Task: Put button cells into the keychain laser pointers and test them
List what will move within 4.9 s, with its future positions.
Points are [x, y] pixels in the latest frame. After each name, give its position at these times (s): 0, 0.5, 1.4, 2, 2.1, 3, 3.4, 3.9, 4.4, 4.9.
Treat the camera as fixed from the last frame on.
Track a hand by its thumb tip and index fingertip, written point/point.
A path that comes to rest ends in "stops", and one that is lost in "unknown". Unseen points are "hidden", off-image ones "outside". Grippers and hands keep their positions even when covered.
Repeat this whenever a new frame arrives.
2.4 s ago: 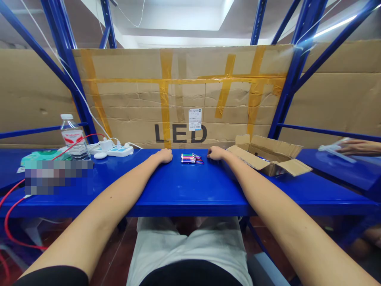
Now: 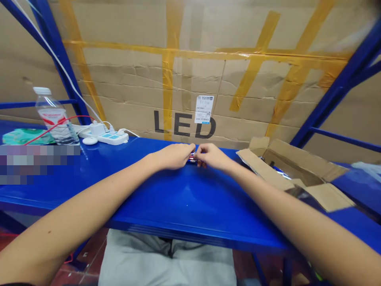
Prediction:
purple laser pointer barrel: [192, 156] hidden hidden hidden hidden hidden hidden [186, 168] [187, 171] hidden
purple end cap with carabiner: [197, 158] hidden hidden [196, 174] [198, 174] [207, 177] [206, 174] [201, 170] [201, 169] [206, 171]
left hand: [191, 155]/[191, 156] [195, 165]/[201, 165] [189, 173]/[195, 171] [193, 170]/[190, 172] [191, 172]/[189, 173] [187, 168]/[185, 173] [185, 168]/[184, 173] [188, 172]/[189, 174] [187, 172]/[189, 173] [182, 170]/[182, 171]
right hand: [195, 157]/[198, 158] [200, 164]/[208, 168] [197, 168]/[202, 172] [199, 170]/[201, 172] [200, 170]/[200, 170] [202, 174]/[200, 175] [200, 172]/[198, 173] [200, 170]/[196, 170] [200, 170]/[197, 172] [205, 172]/[201, 172]

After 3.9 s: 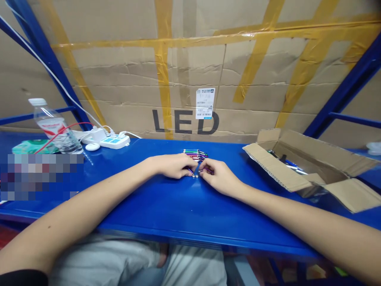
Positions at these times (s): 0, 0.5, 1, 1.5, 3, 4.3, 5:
purple laser pointer barrel: [189, 170] [190, 173] hidden hidden [178, 183] [183, 186] [184, 185]
left hand: [191, 175]/[192, 177] [190, 176]/[192, 176] [185, 173]/[185, 174] [188, 172]/[182, 172] [189, 172]/[186, 173] [189, 174]/[189, 177] [197, 171]/[198, 171]

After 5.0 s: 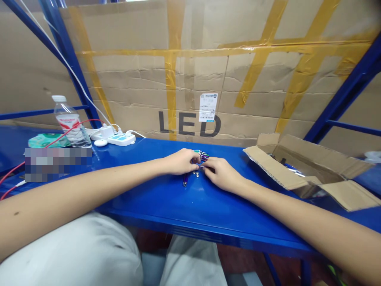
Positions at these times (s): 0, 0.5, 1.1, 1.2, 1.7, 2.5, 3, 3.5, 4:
purple end cap with carabiner: [202, 166] [202, 154] [200, 158] [201, 160] [201, 163] [199, 164] [196, 161] [201, 159] [205, 160]
left hand: [198, 166]/[199, 167] [203, 159]/[200, 153] [200, 158]/[198, 158] [200, 159]/[198, 158] [199, 161]/[201, 161] [198, 160]/[200, 159] [196, 160]/[197, 159] [200, 158]/[201, 159] [188, 152]/[188, 152]
right hand: [205, 168]/[200, 171] [203, 154]/[201, 159] [203, 158]/[203, 156] [202, 158]/[202, 157] [203, 162]/[202, 163] [200, 162]/[201, 163] [200, 162]/[198, 163] [203, 160]/[202, 162] [208, 163]/[206, 164]

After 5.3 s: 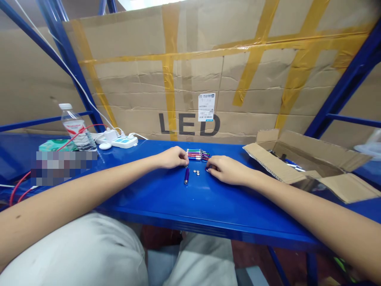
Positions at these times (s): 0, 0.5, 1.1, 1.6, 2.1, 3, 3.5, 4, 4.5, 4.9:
left hand: [187, 164]/[187, 166] [189, 168]/[192, 167] [184, 168]/[187, 168] [182, 164]/[188, 167] [190, 167]/[192, 167] [188, 167]/[191, 166] [189, 163]/[191, 162] [195, 168]/[198, 172] [197, 171]/[199, 174] [195, 172]/[197, 175]
right hand: [209, 170]/[208, 171] [209, 171]/[206, 171] [205, 173]/[203, 172] [204, 173]/[202, 171] [206, 172]/[204, 171] [207, 172]/[206, 172] [209, 173]/[207, 173] [206, 179]/[199, 177] stops

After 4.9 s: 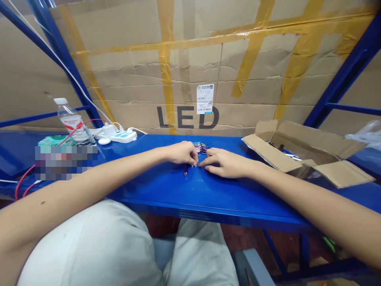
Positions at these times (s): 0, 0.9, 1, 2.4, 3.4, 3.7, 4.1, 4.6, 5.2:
left hand: [194, 164]/[196, 166] [195, 165]/[198, 167] [196, 165]/[198, 167] [196, 152]/[197, 153] [197, 149]/[200, 146] [198, 148]/[198, 145] [198, 146]/[196, 148] [194, 155]/[196, 156] [191, 155]/[194, 157]
right hand: [207, 168]/[198, 168] [208, 168]/[198, 169] [208, 168]/[198, 169] [209, 154]/[206, 157] [202, 147]/[200, 147] [200, 148]/[198, 149] [200, 148]/[200, 151] [206, 156]/[208, 159] [206, 156]/[208, 159]

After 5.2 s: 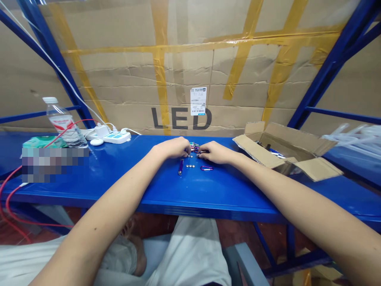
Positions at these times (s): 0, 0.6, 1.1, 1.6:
blue laser pointer barrel: hidden hidden [163, 157] [173, 169]
left hand: [185, 155]/[188, 156] [178, 156]/[176, 154] [171, 156]/[170, 153] [176, 164]/[179, 159]

